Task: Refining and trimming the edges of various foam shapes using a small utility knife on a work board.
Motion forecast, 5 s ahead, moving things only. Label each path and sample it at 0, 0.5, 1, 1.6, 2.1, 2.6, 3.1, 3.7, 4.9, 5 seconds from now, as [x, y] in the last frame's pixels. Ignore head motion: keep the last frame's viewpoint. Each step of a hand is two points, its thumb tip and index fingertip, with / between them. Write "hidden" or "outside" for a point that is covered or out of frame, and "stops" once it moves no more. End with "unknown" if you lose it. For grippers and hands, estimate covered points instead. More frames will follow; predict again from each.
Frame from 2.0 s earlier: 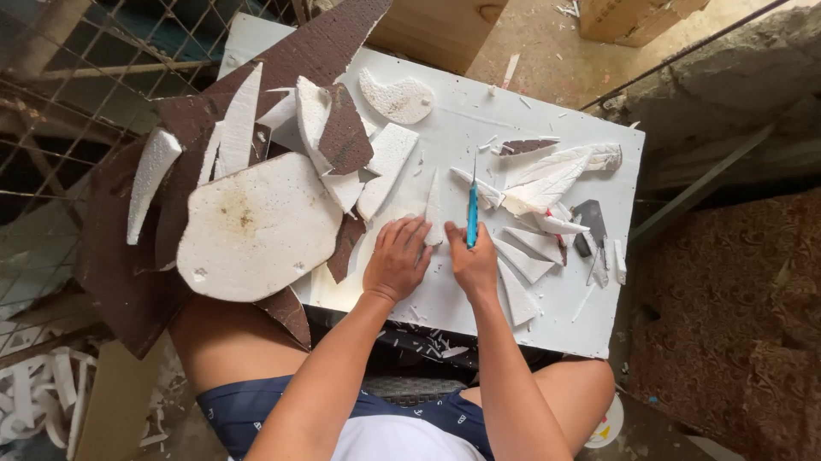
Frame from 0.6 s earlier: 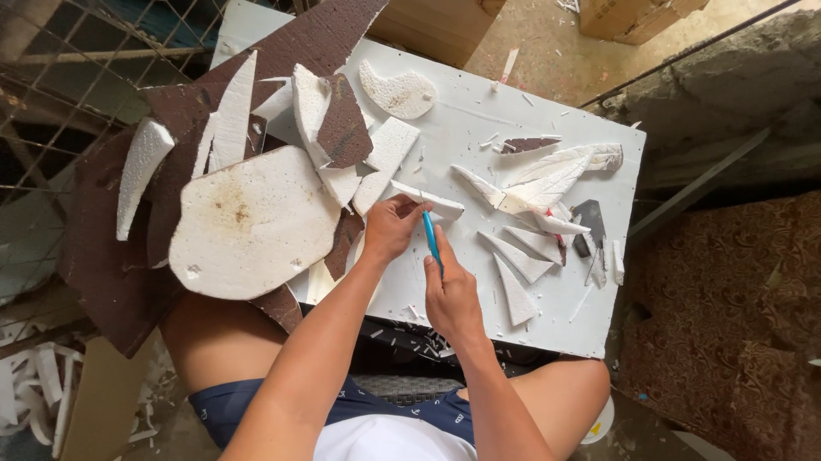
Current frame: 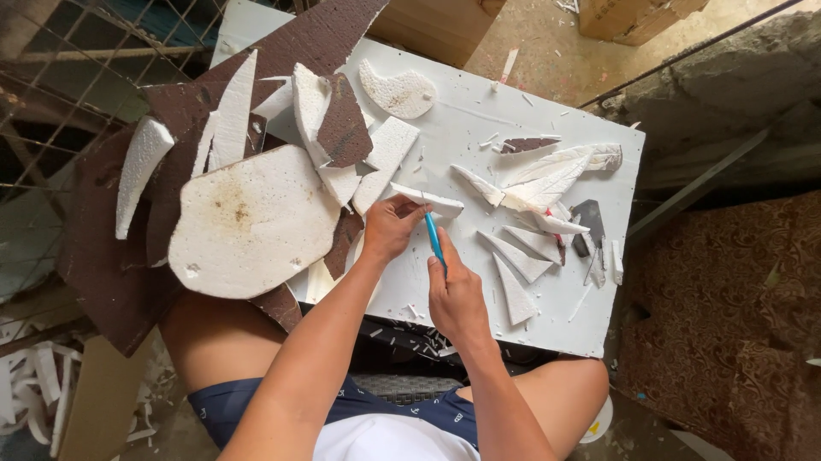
blue utility knife: [432, 234] [435, 231] [434, 226] [449, 225] [436, 231] [435, 229] [470, 226] [448, 230] [438, 226] [438, 227]
right hand: [433, 259]/[439, 229] [435, 254]/[439, 227] [436, 250]/[437, 223] [458, 250]/[457, 225] [447, 254]/[448, 228] [449, 249]/[443, 227] [469, 251]/[474, 223] [452, 253]/[453, 222] [443, 251]/[445, 222] [444, 252]/[444, 223]

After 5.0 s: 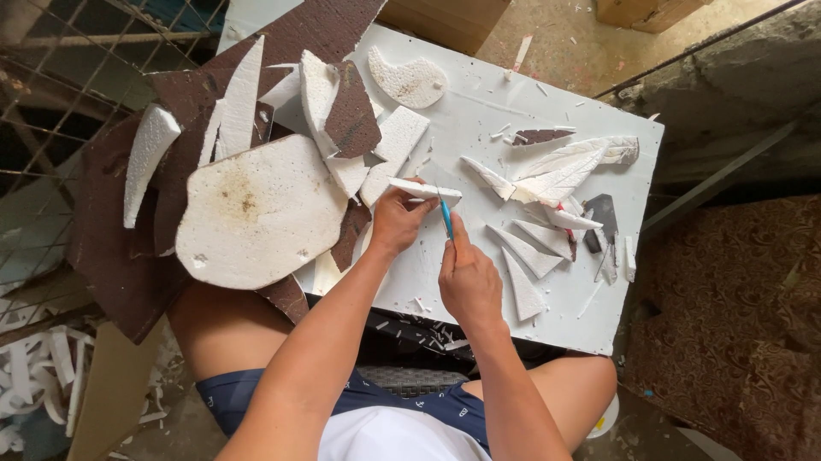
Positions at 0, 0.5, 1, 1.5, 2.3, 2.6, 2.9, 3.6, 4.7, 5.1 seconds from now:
blue utility knife: [446, 220] [460, 222] [454, 226] [450, 221] [474, 228] [457, 227] [457, 229] [454, 220] [466, 235] [466, 238]
right hand: [452, 246]/[453, 216] [468, 253]/[471, 222] [466, 250]/[464, 226] [462, 241]/[457, 221] [472, 255]/[480, 222] [462, 254]/[466, 221] [461, 255]/[467, 222] [460, 248]/[463, 214] [474, 259]/[472, 232] [475, 261]/[474, 234]

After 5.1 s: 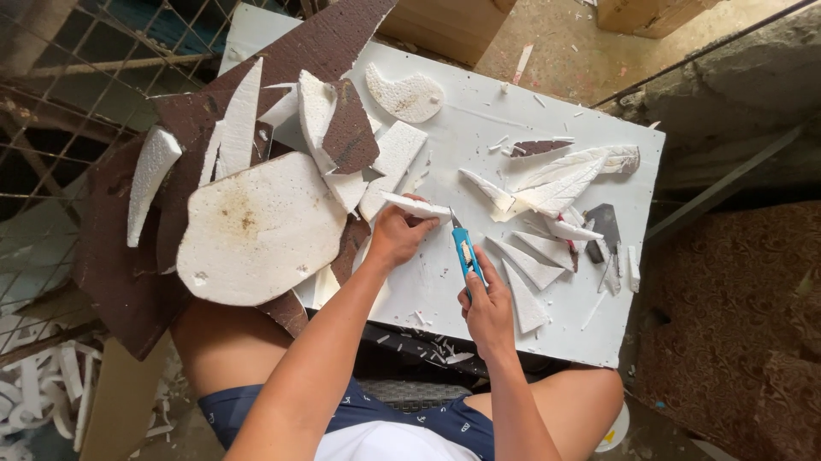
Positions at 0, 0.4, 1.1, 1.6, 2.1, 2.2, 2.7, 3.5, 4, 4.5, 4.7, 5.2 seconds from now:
blue utility knife: [464, 252] [468, 274] [464, 290] [460, 282] [504, 283] [500, 274] [466, 222] [465, 265] [469, 273] [458, 269] [458, 270] [455, 264]
small tapered white foam piece: [417, 206] [422, 224] [411, 241] [411, 241] [418, 237] [419, 233] [402, 225] [415, 220] [434, 229] stops
left hand: [433, 221]/[427, 207] [440, 241]/[436, 229] [433, 257]/[429, 244] [434, 260]/[429, 241] [436, 258]/[424, 237] [435, 253]/[425, 236] [402, 238]/[409, 234] [410, 235]/[413, 226] [412, 240]/[421, 226] [420, 237]/[421, 223] stops
right hand: [473, 275]/[472, 248] [470, 296]/[474, 266] [470, 315]/[472, 281] [467, 306]/[464, 277] [498, 309]/[502, 290] [488, 298]/[500, 280] [457, 251]/[455, 233] [453, 291]/[454, 274] [467, 296]/[475, 262] [459, 292]/[464, 258] [460, 293]/[466, 259] [456, 289]/[461, 254]

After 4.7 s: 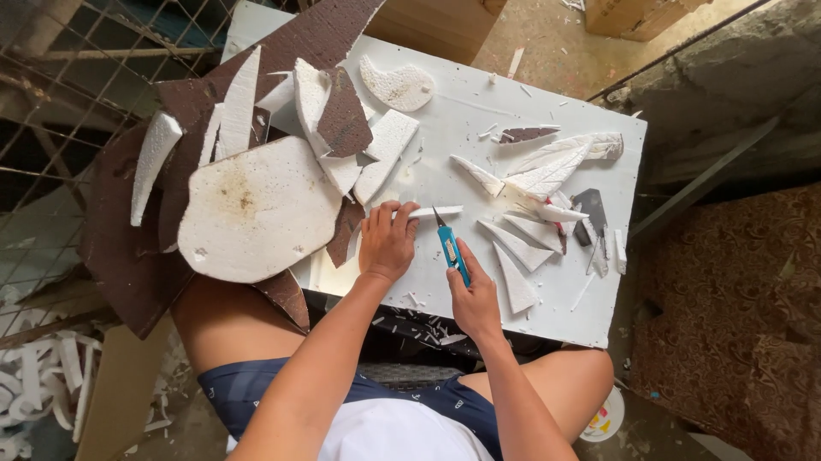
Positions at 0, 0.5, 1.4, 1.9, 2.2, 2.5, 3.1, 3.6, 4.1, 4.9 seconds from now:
blue utility knife: [450, 250] [447, 244] [440, 251] [439, 248] [435, 242] [467, 243] [453, 250] [432, 245] [432, 246] [428, 241]
left hand: [415, 220]/[414, 209] [416, 220]/[415, 210] [415, 220]/[414, 211] [415, 220]/[414, 211] [415, 221]/[414, 212] [414, 222]/[415, 211] [396, 225]/[401, 200] [401, 221]/[402, 210] stops
right hand: [452, 271]/[457, 240] [448, 267]/[453, 235] [448, 277]/[446, 241] [449, 282]/[444, 244] [444, 277]/[440, 238] [466, 270]/[475, 230] [455, 262]/[458, 240] [439, 263]/[441, 238] [437, 263]/[437, 238] [432, 259]/[433, 234]

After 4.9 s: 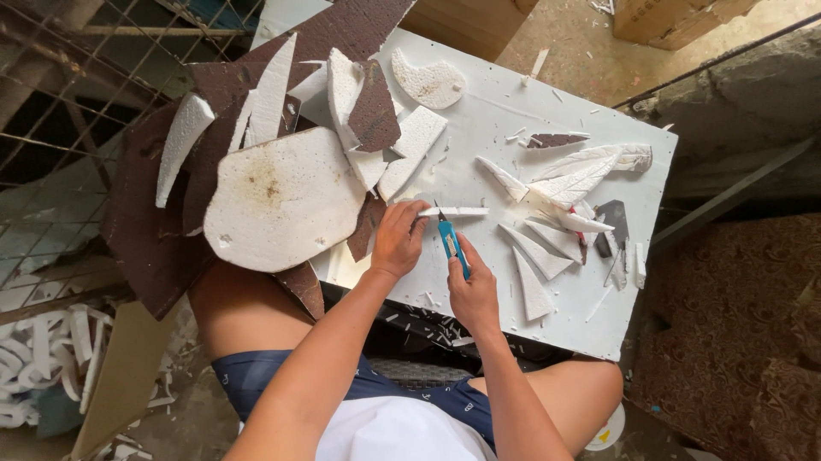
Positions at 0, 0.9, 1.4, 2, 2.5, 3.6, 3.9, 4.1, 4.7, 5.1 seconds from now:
blue utility knife: [450, 242] [445, 250] [443, 244] [514, 253] [465, 248] [436, 241] [449, 244] [437, 249] [433, 239] [466, 256]
right hand: [454, 260]/[456, 236] [453, 281]/[452, 240] [448, 277]/[448, 238] [509, 269]/[522, 246] [464, 267]/[471, 242] [437, 265]/[443, 233] [450, 270]/[457, 235] [445, 276]/[441, 242] [443, 271]/[437, 235] [461, 275]/[478, 243]

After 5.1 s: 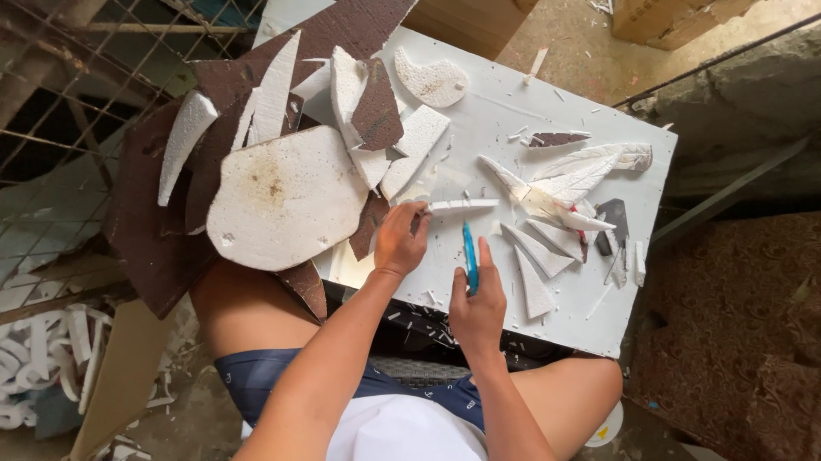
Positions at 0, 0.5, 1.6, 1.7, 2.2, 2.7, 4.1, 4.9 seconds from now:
blue utility knife: [470, 254] [553, 248] [545, 223] [519, 217] [490, 285] [486, 233] [467, 207] [462, 202]
small tapered white foam piece: [460, 206] [500, 251] [501, 248] [488, 243] [450, 204] [449, 209] [452, 201] [451, 200]
left hand: [428, 214]/[427, 210] [466, 235]/[466, 218] [454, 277]/[442, 293] [457, 256]/[454, 244] [453, 220]/[449, 218] [446, 219]/[445, 203] [449, 231]/[443, 223] [446, 233]/[441, 227]
right hand: [464, 273]/[482, 241] [516, 252]/[537, 252] [518, 237]/[532, 227] [494, 237]/[507, 225] [475, 303]/[477, 298] [478, 249]/[473, 238] [465, 225]/[473, 196] [463, 221]/[471, 191]

